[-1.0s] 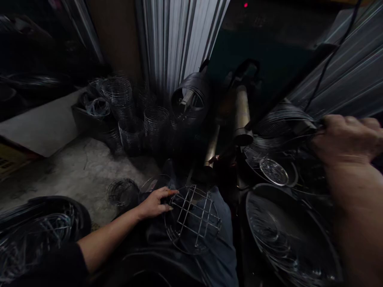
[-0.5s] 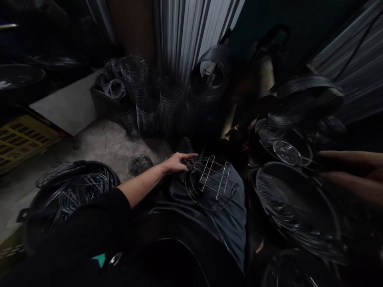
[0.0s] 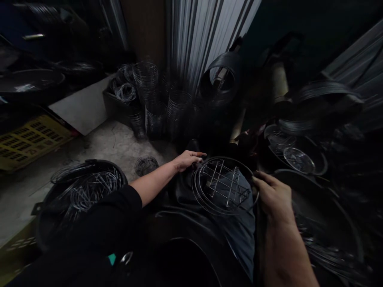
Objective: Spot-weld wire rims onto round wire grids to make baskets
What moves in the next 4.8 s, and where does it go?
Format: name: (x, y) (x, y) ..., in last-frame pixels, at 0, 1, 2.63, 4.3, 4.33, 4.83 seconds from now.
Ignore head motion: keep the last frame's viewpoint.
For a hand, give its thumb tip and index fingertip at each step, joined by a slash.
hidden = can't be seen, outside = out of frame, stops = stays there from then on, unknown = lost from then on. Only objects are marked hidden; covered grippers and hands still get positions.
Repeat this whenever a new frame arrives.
left hand: (203, 161)/(207, 155) (203, 170)/(214, 159) (202, 173)/(221, 157) (214, 160)/(221, 143) (214, 160)/(222, 143) (213, 165)/(217, 149)
right hand: (251, 176)/(253, 172) (245, 203)/(242, 194) (237, 206)/(246, 192) (253, 182)/(256, 178) (252, 183)/(255, 179) (242, 188)/(247, 183)

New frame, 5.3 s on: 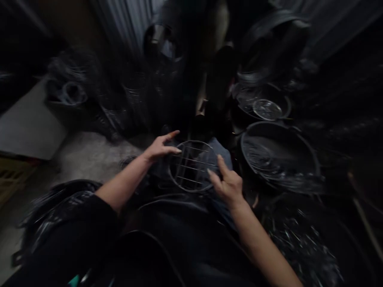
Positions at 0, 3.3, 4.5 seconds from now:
round wire grid basket: (193, 166) (196, 164) (195, 139)
wire rim ring: (193, 166) (196, 167) (195, 141)
bunch of short wire pieces: hidden (271, 244) (225, 153)
left hand: (182, 151)/(180, 132) (190, 169)/(186, 144) (189, 151)/(184, 121)
right hand: (209, 170)/(216, 156) (270, 229)/(268, 229) (225, 150)/(223, 143)

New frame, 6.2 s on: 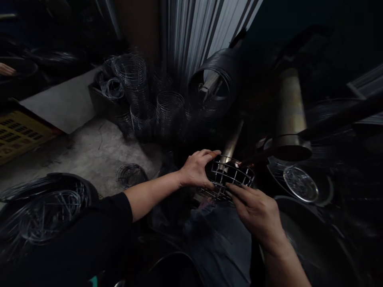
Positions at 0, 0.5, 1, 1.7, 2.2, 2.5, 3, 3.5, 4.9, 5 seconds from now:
round wire grid basket: (230, 179) (230, 173) (230, 165) (227, 162) (207, 201) (207, 209) (220, 196) (231, 175) (227, 162) (227, 163)
wire rim ring: (230, 180) (230, 174) (231, 166) (227, 163) (207, 203) (207, 211) (220, 198) (231, 177) (227, 164) (227, 164)
bunch of short wire pieces: hidden hidden (242, 194) (233, 210) (208, 229) hidden hidden hidden hidden (229, 251)
left hand: (218, 189)/(222, 152) (219, 181)/(223, 147) (224, 171)/(223, 139) (209, 176)/(204, 147) (196, 220)/(201, 174) (193, 221)/(205, 181) (207, 210)/(213, 170) (216, 186)/(220, 150) (211, 176)/(204, 147) (209, 177)/(204, 150)
right hand: (234, 191)/(228, 185) (235, 181)/(229, 176) (247, 200)/(244, 186) (224, 227)/(221, 215) (207, 235)/(201, 226) (208, 223)/(204, 213) (223, 215)/(216, 205) (234, 187)/(228, 181) unknown

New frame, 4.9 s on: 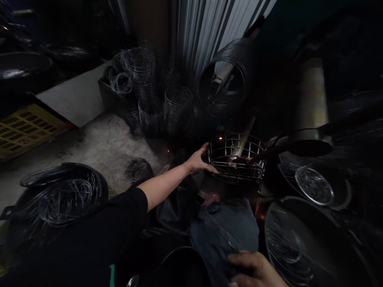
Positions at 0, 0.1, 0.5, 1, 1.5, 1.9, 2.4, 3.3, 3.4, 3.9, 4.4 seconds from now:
round wire grid basket: (236, 158) (236, 158) (222, 189) (239, 177) (240, 167) (240, 165) (234, 160) (233, 183) (236, 180) (240, 170) (238, 161)
wire rim ring: (236, 159) (236, 160) (222, 191) (239, 178) (240, 169) (240, 166) (234, 161) (233, 185) (236, 181) (240, 171) (238, 163)
bunch of short wire pieces: hidden (235, 245) hidden hidden hidden (257, 167) hidden hidden hidden hidden hidden
left hand: (219, 171)/(212, 142) (217, 172)/(212, 145) (212, 205)/(216, 164) (225, 187)/(227, 150) (229, 176)/(228, 143) (235, 170)/(230, 139) (219, 172)/(213, 141) (218, 194)/(225, 157) (219, 189)/(227, 153) (224, 178)/(230, 146) (228, 166)/(229, 136)

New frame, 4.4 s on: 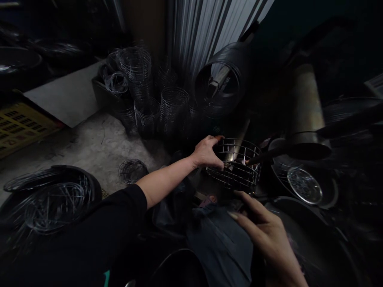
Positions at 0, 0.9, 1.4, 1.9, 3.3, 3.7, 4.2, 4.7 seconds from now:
round wire grid basket: (235, 163) (214, 189) (220, 196) (234, 183) (235, 161) (225, 182) (228, 188) (239, 173)
wire rim ring: (235, 165) (214, 191) (220, 198) (234, 185) (235, 163) (225, 183) (228, 190) (239, 175)
bunch of short wire pieces: hidden (213, 222) hidden hidden hidden (210, 211) hidden hidden
left hand: (224, 169)/(226, 138) (198, 198)/(207, 165) (210, 207)/(215, 170) (219, 193)/(223, 158) (221, 173)/(217, 133) (210, 194)/(216, 156) (218, 199)/(223, 162) (226, 183)/(229, 148)
right hand: (234, 210)/(235, 194) (216, 239)/(208, 217) (217, 213)/(213, 201) (237, 200)/(230, 191) (229, 204)/(233, 185) (218, 218)/(209, 207) (229, 207)/(221, 196) (243, 186)/(234, 178)

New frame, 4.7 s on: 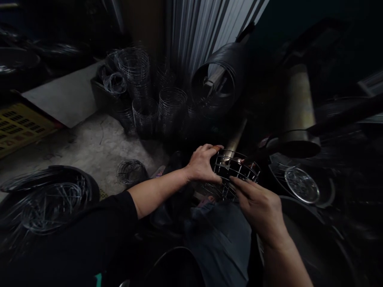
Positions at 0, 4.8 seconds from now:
round wire grid basket: (235, 172) (193, 223)
wire rim ring: (235, 174) (192, 225)

